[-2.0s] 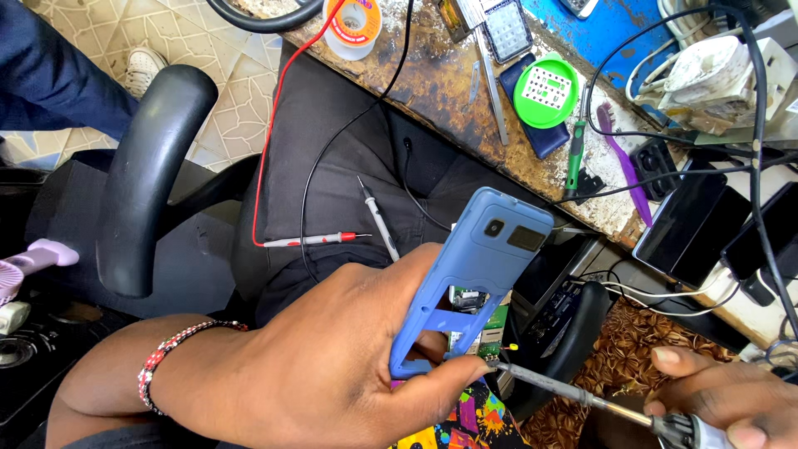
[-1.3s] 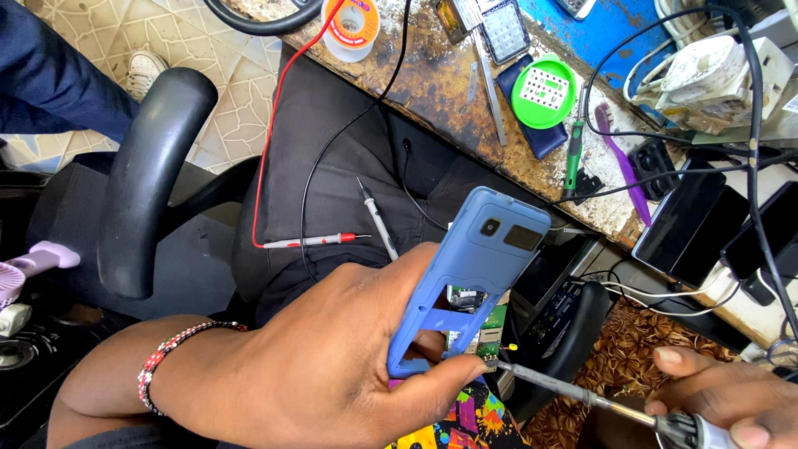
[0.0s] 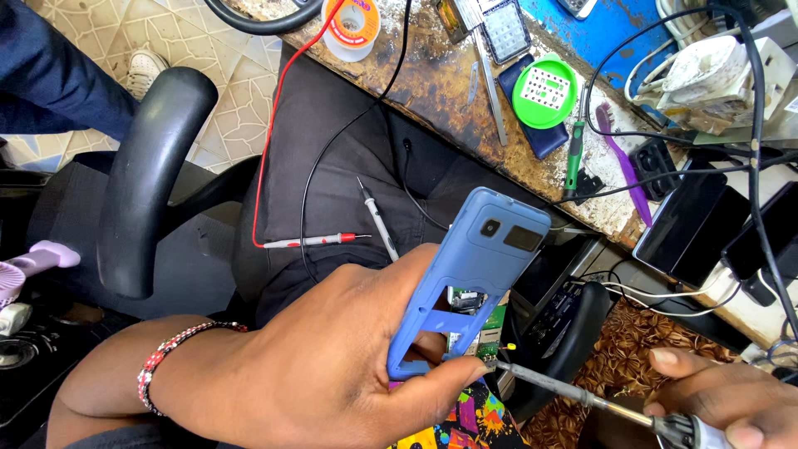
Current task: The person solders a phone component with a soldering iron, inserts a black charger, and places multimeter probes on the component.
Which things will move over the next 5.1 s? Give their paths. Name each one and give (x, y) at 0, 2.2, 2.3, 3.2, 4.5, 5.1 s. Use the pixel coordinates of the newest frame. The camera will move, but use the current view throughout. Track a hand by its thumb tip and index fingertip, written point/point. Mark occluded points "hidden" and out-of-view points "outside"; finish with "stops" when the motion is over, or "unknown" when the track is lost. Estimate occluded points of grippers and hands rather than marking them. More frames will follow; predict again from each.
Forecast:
blue phone housing with green circuit board: (465, 284) (379, 174) (347, 131) (388, 134) (425, 116) (429, 114)
black charger cable: (408, 187) (408, 187) (408, 187) (473, 227) (464, 186) (468, 180)
left hand: (474, 371)/(465, 319) (420, 257)/(400, 211) (389, 215)/(373, 172) (430, 209)/(409, 160) (452, 152)/(437, 153) (464, 149)/(448, 151)

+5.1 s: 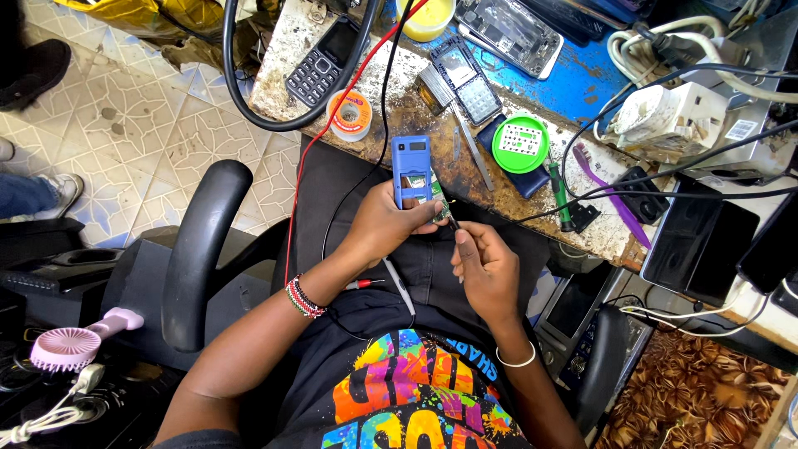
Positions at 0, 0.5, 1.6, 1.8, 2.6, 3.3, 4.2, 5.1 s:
blue phone housing with green circuit board: (415, 176) (415, 175) (411, 177) (410, 176) (425, 150) stops
black charger cable: (454, 226) (455, 228) (449, 227) (448, 225) (451, 235) (451, 235) (451, 235) (470, 197)
red-lead multimeter probe: (359, 284) (359, 284) (359, 284) (359, 284) (359, 284) (334, 289) (306, 270) (364, 165)
black-lead multimeter probe: (400, 287) (400, 287) (400, 287) (400, 287) (400, 287) (392, 281) (489, 270) (482, 218)
left hand: (447, 201)/(435, 204) (443, 201)/(432, 204) (443, 205)/(431, 211) (441, 201)/(432, 206) (406, 231)/(402, 208) (290, 297)/(269, 292) (304, 257)/(319, 267) (411, 167)/(416, 174)
right hand: (463, 232)/(455, 227) (463, 234)/(461, 227) (455, 229)/(452, 225) (455, 227)/(452, 223) (485, 214)/(493, 198) (396, 294)/(381, 285) (459, 255)/(466, 234) (472, 203)/(482, 195)

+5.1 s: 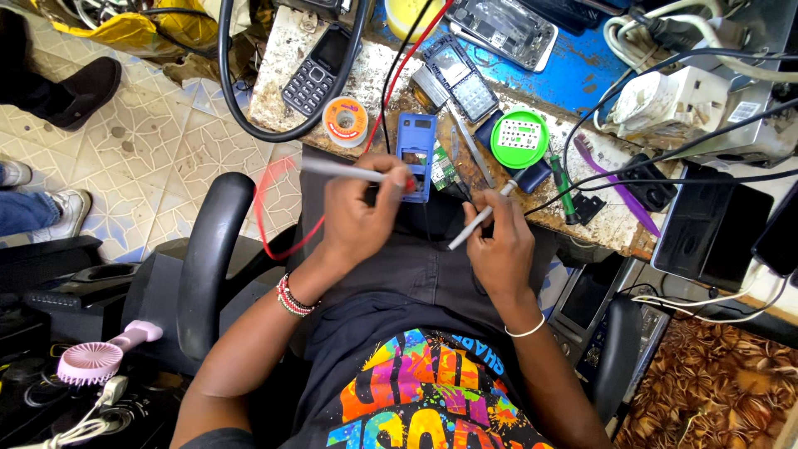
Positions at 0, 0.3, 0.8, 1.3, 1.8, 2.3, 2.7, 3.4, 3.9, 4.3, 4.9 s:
black charger cable: (466, 196) (467, 194) (465, 197) (473, 237) stops
red-lead multimeter probe: (355, 172) (350, 150) (416, 208) (404, 202) (385, 194) (376, 179) (379, 183) (385, 198) (389, 202) (401, 229) (412, 253)
black-lead multimeter probe: (481, 216) (487, 214) (486, 212) (513, 218) (527, 184) (526, 179) (525, 173) (521, 147) stops
left hand: (402, 171)/(408, 177) (375, 170)/(378, 197) (444, 193)/(450, 174) (442, 196)/(435, 181) (436, 193)/(431, 183) (437, 194)/(430, 184) (436, 193)/(431, 185) (435, 192)/(429, 188) (436, 193)/(430, 189) (437, 196)/(431, 190) (438, 199)/(437, 193)
right hand: (469, 202)/(478, 193) (471, 200)/(479, 198) (470, 203)/(475, 193) (513, 222)/(494, 170) (497, 171)/(482, 166) (502, 165)/(484, 167) (499, 162)/(479, 164) (490, 148)/(470, 162) (489, 145)/(469, 160) (487, 142)/(467, 162) (486, 142)/(466, 166)

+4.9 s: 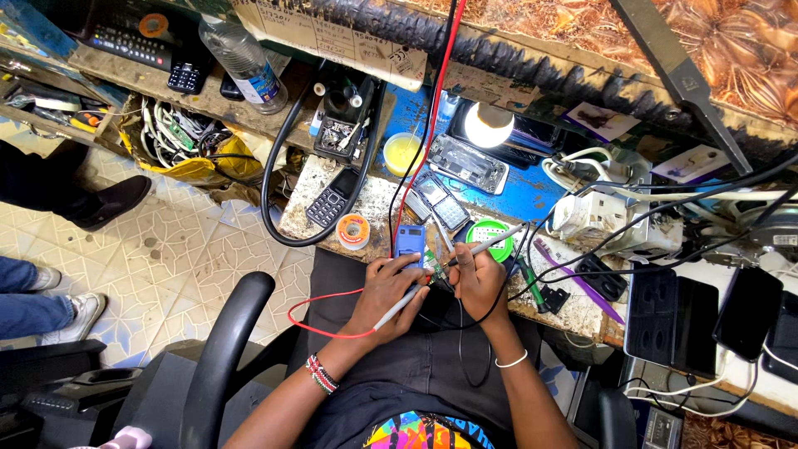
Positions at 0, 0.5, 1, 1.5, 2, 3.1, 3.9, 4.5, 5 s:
black charger cable: (461, 331) (461, 331) (461, 331) (461, 331) (461, 331) (455, 313) (441, 295) stops
red-lead multimeter probe: (399, 306) (401, 309) (399, 306) (400, 307) (401, 310) (344, 334) (381, 282) (378, 287) (378, 288)
black-lead multimeter probe: (486, 244) (486, 246) (487, 245) (486, 247) (489, 247) (377, 348) (402, 333) stops
left hand: (427, 289)/(426, 284) (427, 289)/(427, 284) (427, 290)/(424, 280) (428, 290)/(426, 281) (431, 291)/(428, 286) (380, 320)/(376, 341) (427, 286)/(426, 298) stops
right hand: (462, 245)/(449, 264) (462, 247)/(448, 268) (460, 247)/(448, 267) (462, 246)/(448, 263) (464, 249)/(454, 263) (457, 311)/(464, 313) (438, 294)/(446, 290) (437, 295)/(442, 295) (434, 298)/(439, 298)

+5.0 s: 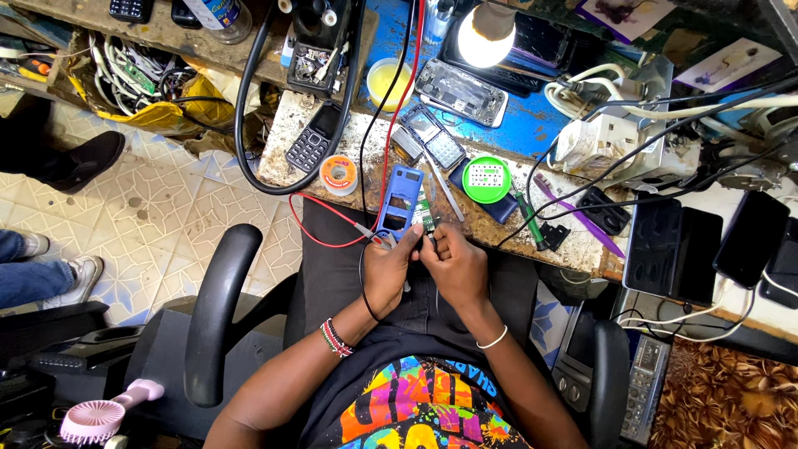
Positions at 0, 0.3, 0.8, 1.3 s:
black charger cable: (433, 237) (442, 236) (456, 265) (600, 350)
red-lead multimeter probe: (370, 233) (370, 228) (371, 226) (367, 260)
black-lead multimeter probe: (404, 281) (404, 278) (404, 275) (381, 276)
left hand: (419, 227)/(417, 244) (419, 227)/(417, 246) (418, 230)/(416, 242) (401, 253)/(409, 245)
right hand: (430, 241)/(435, 240) (442, 238)/(448, 232) (453, 270)/(456, 260) (651, 319)/(645, 311)

